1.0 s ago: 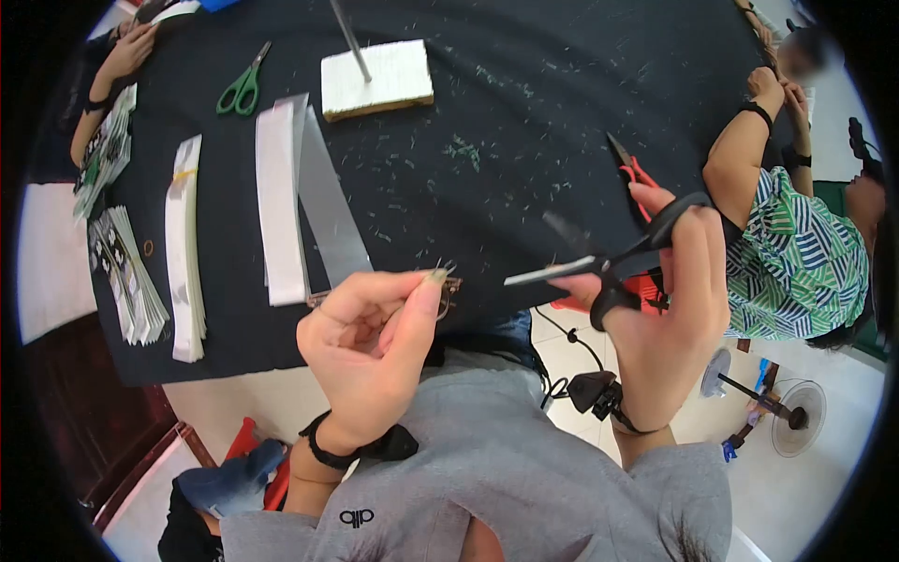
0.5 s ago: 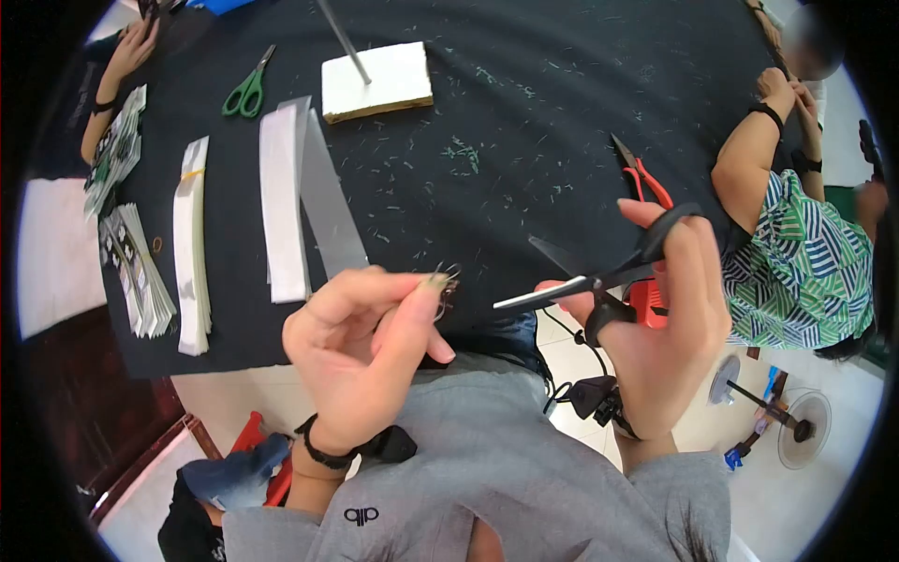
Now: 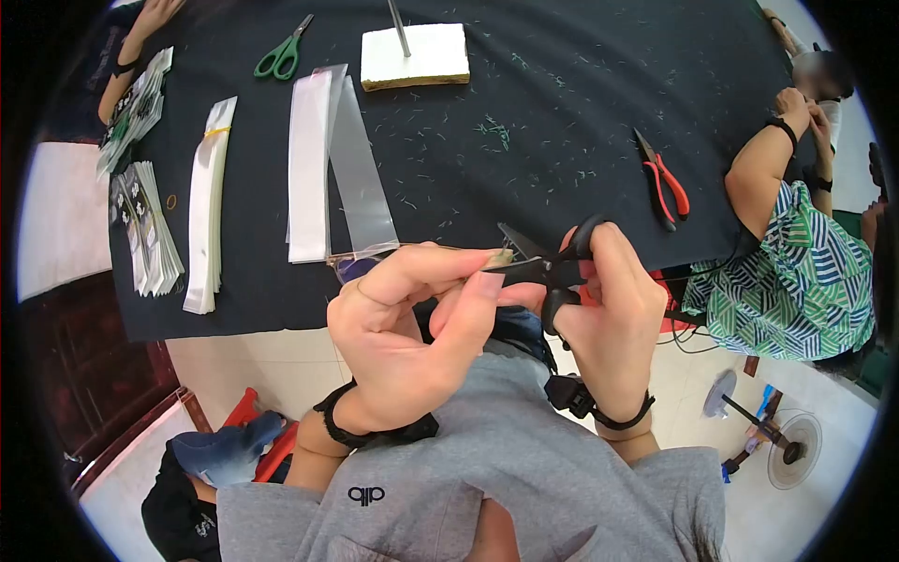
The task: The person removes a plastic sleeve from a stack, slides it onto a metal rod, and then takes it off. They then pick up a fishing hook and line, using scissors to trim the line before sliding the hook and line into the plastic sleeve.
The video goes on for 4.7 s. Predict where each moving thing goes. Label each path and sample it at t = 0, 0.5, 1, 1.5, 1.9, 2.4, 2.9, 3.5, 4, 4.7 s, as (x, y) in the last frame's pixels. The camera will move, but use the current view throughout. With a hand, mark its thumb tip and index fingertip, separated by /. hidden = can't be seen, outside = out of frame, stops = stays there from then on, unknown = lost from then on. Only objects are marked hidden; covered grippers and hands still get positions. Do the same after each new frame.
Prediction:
black scissors: (552, 264) (544, 264) (666, 193) (595, 158) (582, 158) (586, 164) stops
fishing hooks with green line: (501, 257) (493, 263) (496, 223) (501, 228) (371, 198) (482, 280) (482, 287) (500, 317) hidden hidden
left hand: (481, 277)/(484, 261) (480, 278)/(480, 254) (482, 245)/(481, 229) (488, 248)/(491, 229) (355, 218)/(366, 201) (453, 293)/(468, 280) (463, 298)/(469, 292) (479, 333)/(484, 322) unknown
right hand: (517, 288)/(579, 260) (499, 287)/(569, 266) (607, 194)/(647, 223) (606, 190)/(627, 185) (610, 177)/(619, 172) (482, 295)/(494, 259) (492, 299)/(498, 282) (505, 332)/(515, 306) unknown

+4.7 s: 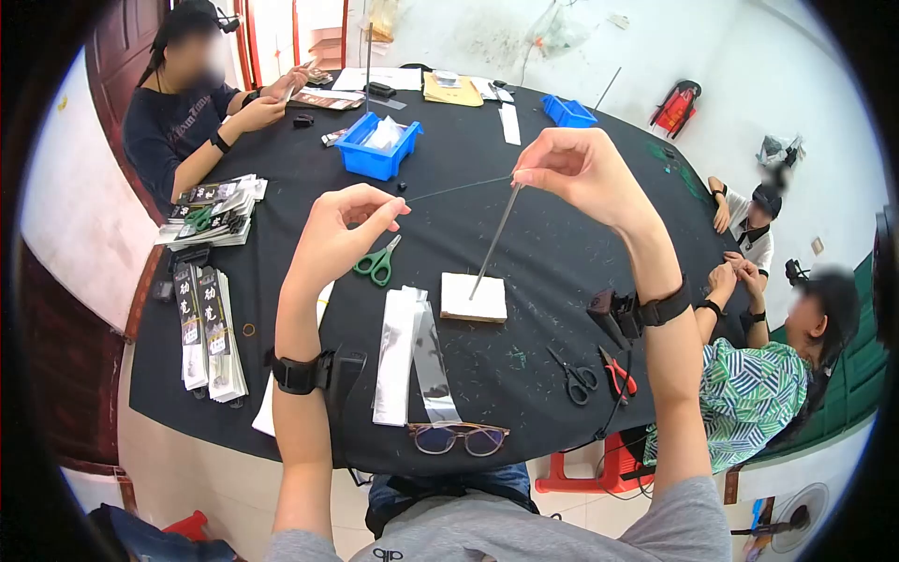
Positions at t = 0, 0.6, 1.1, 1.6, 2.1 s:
fishing hooks with green line: (458, 187) (480, 215) stops
clear plastic sleeve: (433, 365) (433, 365) (433, 371) (437, 355) (455, 325)
left hand: (397, 204)/(402, 207) (444, 240)/(447, 245) (459, 236)/(462, 254) stops
right hand: (522, 179)/(525, 177) (516, 183)/(525, 180) (429, 357)/(417, 315) (433, 340)/(421, 319) (485, 342)/(449, 317)

